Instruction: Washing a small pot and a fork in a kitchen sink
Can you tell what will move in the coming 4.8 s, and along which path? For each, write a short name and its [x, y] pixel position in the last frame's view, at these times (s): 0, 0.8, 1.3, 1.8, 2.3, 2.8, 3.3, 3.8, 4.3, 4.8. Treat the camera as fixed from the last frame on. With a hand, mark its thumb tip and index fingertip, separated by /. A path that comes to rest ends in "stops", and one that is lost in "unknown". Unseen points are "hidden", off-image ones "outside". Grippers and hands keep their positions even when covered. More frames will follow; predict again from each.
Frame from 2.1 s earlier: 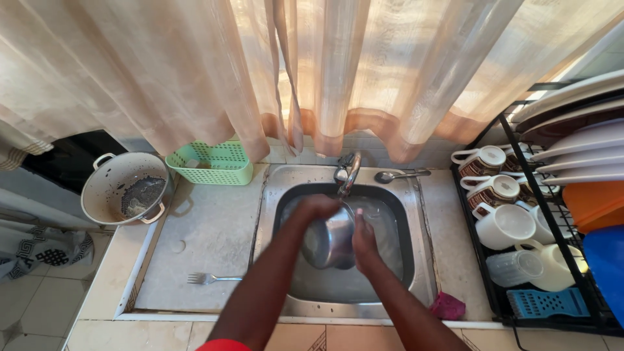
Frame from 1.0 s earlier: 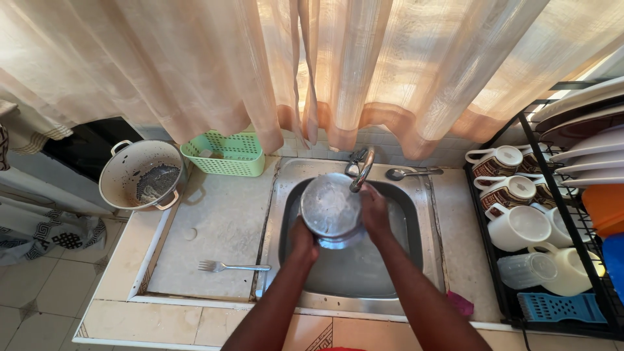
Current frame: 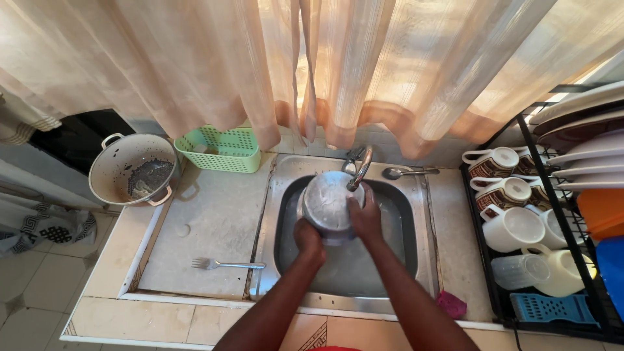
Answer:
small steel pot: [331, 206] [331, 208] [337, 214] [334, 214] [331, 209] [329, 219] [329, 212] [336, 223] [337, 211] [344, 212]
left hand: [304, 217]/[312, 216] [308, 196]/[327, 206] [307, 193]/[324, 206] [323, 189]/[326, 197] [330, 182]/[337, 191] [328, 193]/[333, 195] [331, 183]/[337, 198] [331, 196]/[335, 215] [304, 189]/[318, 193] [310, 198]/[316, 204]
right hand: [349, 196]/[360, 183] [321, 210]/[329, 185] [328, 203]/[327, 199] [328, 211]/[324, 198] [325, 209]/[328, 190] [326, 210]/[331, 190] [328, 207]/[332, 190] [338, 191]/[345, 202] [360, 186]/[354, 194] [359, 202]/[369, 196]

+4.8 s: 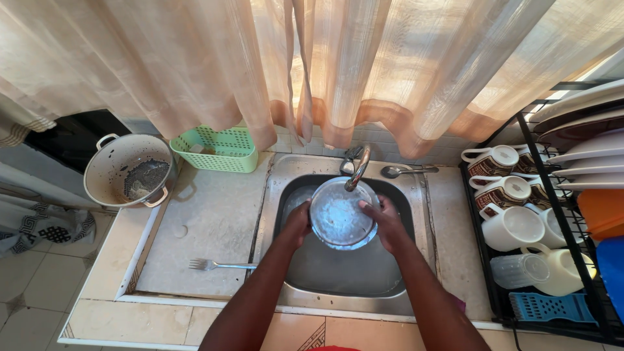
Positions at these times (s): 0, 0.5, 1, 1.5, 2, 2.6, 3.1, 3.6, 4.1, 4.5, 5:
small steel pot: [344, 213] [350, 196] [344, 197] [330, 216] [328, 243] [312, 250] [328, 258] [283, 260] [219, 187] [143, 152] [143, 164]
left hand: [310, 198]/[315, 204] [306, 207]/[310, 207] [296, 213]/[300, 211] [279, 230]/[285, 226] [284, 246]/[291, 242] [297, 273]/[294, 258] [310, 315]/[308, 280] [274, 331]/[283, 302] [162, 342]/[160, 319] outside/[175, 347] outside
right hand: [359, 202]/[370, 196] [358, 199]/[380, 189] [361, 201]/[375, 191] [361, 199]/[345, 207] [351, 223]/[333, 238] [368, 233]/[361, 232] unknown

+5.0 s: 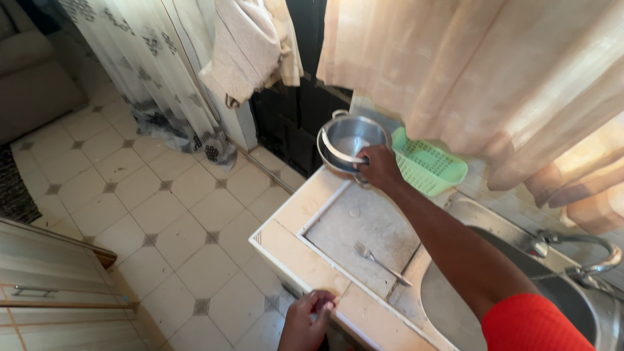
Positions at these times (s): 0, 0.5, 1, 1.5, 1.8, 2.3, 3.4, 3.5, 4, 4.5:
metal fork: [382, 264] [382, 264] [389, 259] [506, 299] [542, 298] [539, 294] [536, 282] [541, 283] [547, 285] [565, 274]
left hand: [329, 305]/[335, 300] [335, 297]/[342, 295] [414, 295]/[420, 294] [535, 319]/[526, 307] [549, 310]/[545, 323] [552, 313]/[547, 325] [551, 305]/[544, 317] [553, 304]/[547, 318] [548, 298]/[548, 305] [570, 276]/[572, 286]
right hand: [356, 165]/[357, 158] [379, 212]/[382, 214] [389, 286]/[398, 267] [519, 295]/[520, 285] [546, 295]/[554, 288] [548, 276]/[543, 270] [539, 269]/[527, 267] [543, 268]/[532, 266] [565, 273]/[561, 264] [584, 268]/[574, 257]

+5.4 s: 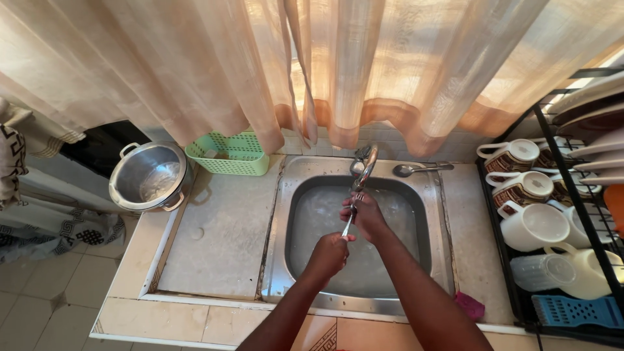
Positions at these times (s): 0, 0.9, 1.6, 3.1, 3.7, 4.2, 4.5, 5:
metal fork: [351, 217] [346, 233] [313, 244] [295, 235] [312, 215] [314, 218] [321, 220] [319, 223]
metal spoon: [421, 169] [421, 169] [420, 168] [354, 214] [341, 218] [341, 223] stops
left hand: [343, 238]/[355, 240] [337, 254]/[352, 253] [309, 265]/[321, 256] [322, 253]/[313, 249] [333, 238]/[326, 237] [336, 241]/[332, 239] [340, 244]/[336, 243] [342, 247]/[336, 246]
right hand: [354, 196]/[349, 197] [347, 196]/[344, 210] [424, 179]/[417, 172] [356, 209]/[358, 208] [342, 208]/[342, 205] [347, 196]/[344, 196] [356, 190]/[344, 198] [344, 203]/[346, 194]

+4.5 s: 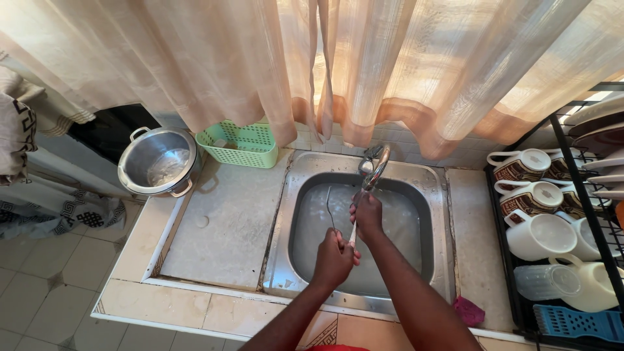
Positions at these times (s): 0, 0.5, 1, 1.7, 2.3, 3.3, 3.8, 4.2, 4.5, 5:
metal fork: [331, 217] [329, 220] [329, 215] [339, 217] [348, 221] [355, 211] [358, 203] [360, 195] [360, 201] [357, 208]
metal spoon: [355, 225] [353, 224] [353, 220] [357, 221] [357, 228] [356, 209] [358, 200] [360, 192] [361, 197] [351, 212]
left hand: [349, 242]/[345, 241] [350, 245]/[345, 243] [350, 243]/[345, 243] [358, 247]/[350, 243] [363, 251]/[354, 246] [353, 216]/[356, 228] [362, 188]/[361, 202] [362, 199]/[358, 209] [353, 208]/[354, 215] [339, 222]/[346, 221]
right hand: [365, 191]/[353, 197] [352, 202]/[355, 193] [354, 200]/[352, 191] [356, 192]/[350, 195] [357, 187]/[346, 195] [358, 187]/[354, 186] [353, 175]/[349, 187] [365, 174]/[362, 185] [379, 166]/[377, 173] [365, 187]/[363, 192]

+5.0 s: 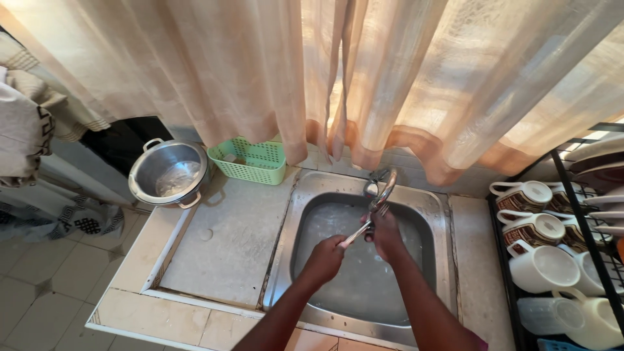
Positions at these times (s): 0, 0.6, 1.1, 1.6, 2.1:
metal fork: [363, 228] [345, 237] [347, 235] [358, 221] [378, 214]
metal spoon: [359, 232] [344, 239] [346, 238] [360, 220] [380, 213]
left hand: [345, 241]/[351, 241] [329, 251]/[336, 247] [332, 250]/[336, 244] [342, 229]/[345, 228] [351, 219]/[358, 217]
right hand: [371, 208]/[368, 213] [353, 216]/[353, 213] [367, 212]/[363, 212] [389, 198]/[387, 196] [410, 198]/[408, 197]

